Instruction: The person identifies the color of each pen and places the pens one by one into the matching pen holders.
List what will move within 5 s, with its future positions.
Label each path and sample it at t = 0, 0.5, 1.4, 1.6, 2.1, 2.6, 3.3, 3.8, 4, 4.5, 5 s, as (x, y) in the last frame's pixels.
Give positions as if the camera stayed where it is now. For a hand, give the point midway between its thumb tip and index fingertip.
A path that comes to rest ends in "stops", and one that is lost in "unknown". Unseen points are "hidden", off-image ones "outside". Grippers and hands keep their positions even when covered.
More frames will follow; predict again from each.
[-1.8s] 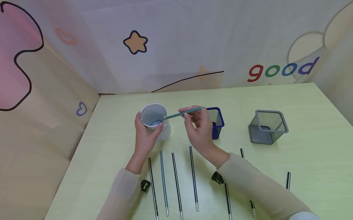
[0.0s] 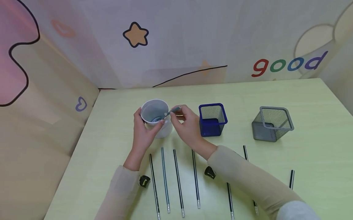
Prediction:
teal pencil: (169, 113) (168, 113) (165, 116) stops
right hand: (173, 112) (171, 113) (169, 115) (170, 116) (171, 119) (168, 128) (165, 143) (163, 153) (164, 155) (166, 159) (168, 160)

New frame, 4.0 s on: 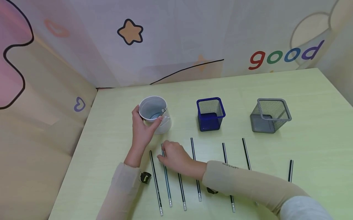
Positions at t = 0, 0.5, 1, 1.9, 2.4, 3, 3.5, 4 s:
teal pencil: (166, 175) (166, 175) (164, 175) (172, 172) (173, 169) (174, 162) (173, 155) (176, 146)
right hand: (164, 152) (166, 156) (168, 156) (170, 157) (171, 155) (172, 148) (174, 141) (176, 135)

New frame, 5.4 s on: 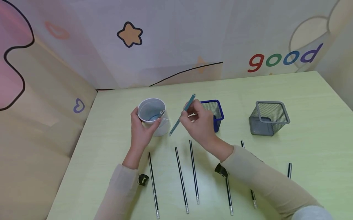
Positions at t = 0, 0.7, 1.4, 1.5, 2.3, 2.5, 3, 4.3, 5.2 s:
teal pencil: (183, 115) (184, 103) (177, 105) (175, 106) (168, 110) (165, 111) (164, 113) (160, 117) hidden
right hand: (185, 111) (188, 100) (183, 101) (182, 101) (175, 107) (172, 109) (168, 112) (171, 113) (183, 106)

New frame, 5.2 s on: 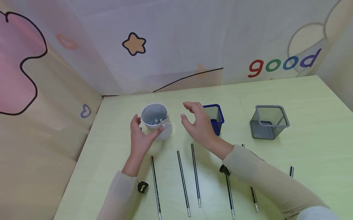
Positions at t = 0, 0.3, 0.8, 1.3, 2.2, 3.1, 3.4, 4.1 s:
left hand: (153, 120) (155, 125) (162, 137) (173, 146) (182, 161) (185, 168) (184, 167) (182, 167)
right hand: (184, 109) (197, 105) (221, 99) (242, 98) (271, 99) (277, 108) (275, 110) (271, 112)

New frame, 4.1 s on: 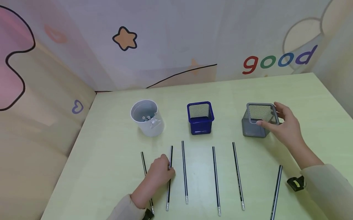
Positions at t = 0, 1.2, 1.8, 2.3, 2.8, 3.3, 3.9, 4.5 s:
black pencil: (169, 178) (169, 178) (166, 174) (166, 169) (174, 159) (189, 154) (201, 144) (216, 128)
left hand: (172, 164) (172, 165) (169, 163) (169, 160) (176, 153) (189, 147) (200, 141) (216, 126)

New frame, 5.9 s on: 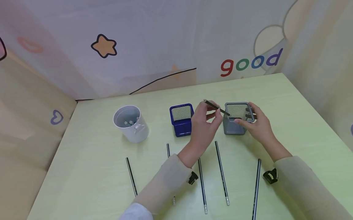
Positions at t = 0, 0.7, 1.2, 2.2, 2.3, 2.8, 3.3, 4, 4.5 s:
black pencil: (218, 109) (228, 113) (232, 117) stops
left hand: (217, 109) (226, 114) (229, 117) (225, 118) (224, 119) (220, 127) (222, 143) (220, 154) (218, 157)

